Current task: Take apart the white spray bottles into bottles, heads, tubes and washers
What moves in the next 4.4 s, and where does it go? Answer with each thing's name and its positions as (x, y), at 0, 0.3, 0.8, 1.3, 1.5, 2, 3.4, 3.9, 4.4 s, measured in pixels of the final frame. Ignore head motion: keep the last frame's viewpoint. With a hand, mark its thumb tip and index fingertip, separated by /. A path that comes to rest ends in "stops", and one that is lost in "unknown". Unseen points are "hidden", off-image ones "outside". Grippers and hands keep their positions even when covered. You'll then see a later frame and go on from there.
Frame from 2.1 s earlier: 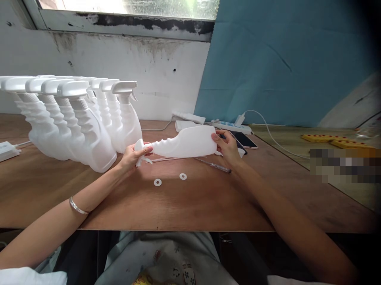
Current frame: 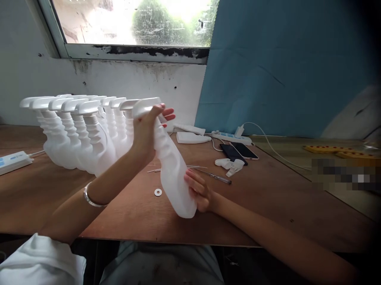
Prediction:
white spray bottle with trigger head: (170, 162) (178, 159) (173, 161) (139, 158) (115, 150) (112, 147) stops
white trigger spray head: (223, 163) (223, 163) (223, 163) (223, 163) (223, 163) (223, 163) (218, 160) (217, 160) (214, 159)
white washer: (158, 192) (158, 192) (158, 192) (158, 192) (158, 192) (158, 192) (157, 192) (162, 168) (161, 161)
left hand: (165, 104)/(166, 107) (192, 115)/(192, 123) (181, 119)/(179, 123) (151, 168)/(141, 162) (125, 163)/(109, 152) (121, 154)/(101, 136) (156, 197)/(156, 192) (164, 167)/(164, 167) (164, 162)/(162, 161)
right hand: (189, 192)/(182, 199) (176, 205)/(173, 213) (173, 208)/(168, 216) (171, 203)/(161, 205) (179, 184)/(172, 174) (191, 170)/(188, 162) (222, 165)/(220, 159) (222, 162)/(221, 161) (216, 162)/(216, 160)

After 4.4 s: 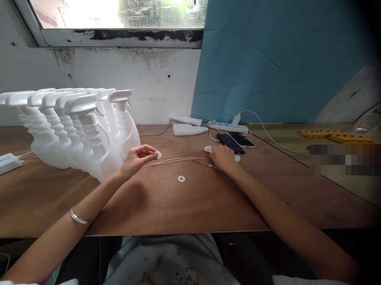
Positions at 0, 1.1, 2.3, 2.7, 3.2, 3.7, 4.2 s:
white trigger spray head: (211, 150) (174, 177) (172, 176) stops
white washer: (157, 154) (169, 174) (168, 172) (169, 172) (168, 174) hidden hidden
thin white dip tube: (180, 158) (180, 158) (180, 158) (180, 158) (180, 158) (177, 159) (173, 137)
left hand: (159, 156)/(157, 155) (170, 174)/(167, 173) (168, 176)/(168, 178) (168, 178)/(169, 173) (168, 179)/(171, 175) (168, 179)/(171, 174) (168, 176)/(170, 170)
right hand: (213, 153)/(213, 150) (170, 181)/(170, 168) (171, 179)/(168, 176) (172, 180)/(171, 174) (172, 181)/(172, 172) (189, 158)/(187, 158) (192, 149)/(192, 151)

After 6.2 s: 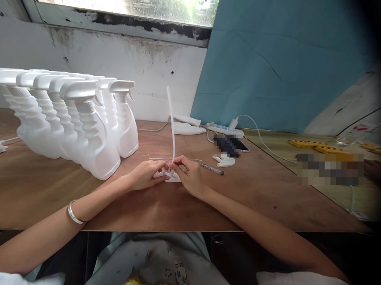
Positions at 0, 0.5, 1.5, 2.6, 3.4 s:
thin white dip tube: (173, 127) (168, 127) (172, 129) (191, 125) (178, 124)
right hand: (171, 164)/(172, 168) (171, 164)/(172, 168) (172, 162)/(172, 166) (177, 151)/(177, 157) (170, 158)/(172, 163)

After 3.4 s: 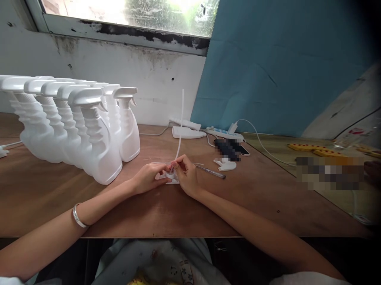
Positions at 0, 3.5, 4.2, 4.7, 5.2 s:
white plastic bottle: (188, 133) (188, 133) (184, 133) (182, 135) (215, 115)
white trigger spray head: (170, 177) hidden (166, 165) (153, 161) (151, 162)
thin white dip tube: (181, 129) (171, 124) (182, 129) (181, 137) (175, 138)
right hand: (173, 162)/(174, 167) (172, 163)/(174, 167) (187, 137)/(188, 133) (188, 137)/(188, 134) (209, 117)/(207, 117)

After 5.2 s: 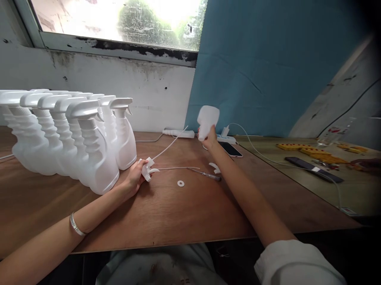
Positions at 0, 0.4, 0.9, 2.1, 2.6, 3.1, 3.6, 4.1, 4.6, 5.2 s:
white plastic bottle: (207, 121) (212, 122) (222, 109) (192, 146) (186, 146) (186, 154) (182, 149) (185, 155) (184, 152) (186, 155)
white trigger spray head: (148, 169) (149, 170) (148, 170) (148, 176) (144, 174) stops
left hand: (149, 161)/(147, 164) (149, 161)/(149, 164) (150, 162)/(149, 164) (157, 164)/(157, 166) (153, 162)/(152, 163) (153, 163)/(152, 162) (151, 161)/(150, 162) (154, 163)/(153, 163) stops
right hand: (202, 123)/(200, 123) (208, 121)/(203, 123) (208, 120)/(211, 120) (174, 165)/(177, 152) (198, 150)/(224, 128) (204, 153)/(209, 149) (204, 154)/(202, 145) (207, 148)/(213, 154) (201, 158)/(203, 140) (202, 156)/(209, 150)

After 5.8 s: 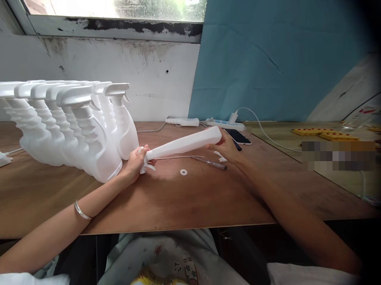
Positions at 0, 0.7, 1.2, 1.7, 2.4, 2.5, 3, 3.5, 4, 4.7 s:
white plastic bottle: (188, 143) (196, 150) (187, 143) (198, 144) (144, 138) (144, 139) (144, 139) (145, 139) (146, 136) (146, 136)
white trigger spray head: (146, 164) (146, 169) (148, 140) (202, 84) (144, 91) (144, 92) (140, 92) stops
white trigger spray head: (221, 157) (221, 157) (221, 157) (221, 157) (221, 157) (221, 157) (221, 157) (221, 157) (221, 151) (214, 143)
white washer: (183, 172) (183, 172) (183, 172) (183, 172) (183, 172) (183, 172) (183, 172) (183, 172) (176, 172) (164, 173)
left hand: (150, 145)/(149, 152) (157, 153)/(158, 159) (141, 148)/(165, 129) (236, 112)/(231, 81) (155, 102)/(153, 102) (155, 105)/(154, 103) (152, 104)/(149, 105) (152, 93)/(135, 75) (193, 169)/(198, 166) (165, 175)/(170, 172)
right hand: (205, 147)/(207, 131) (212, 147)/(215, 139) (199, 148)/(204, 136) unknown

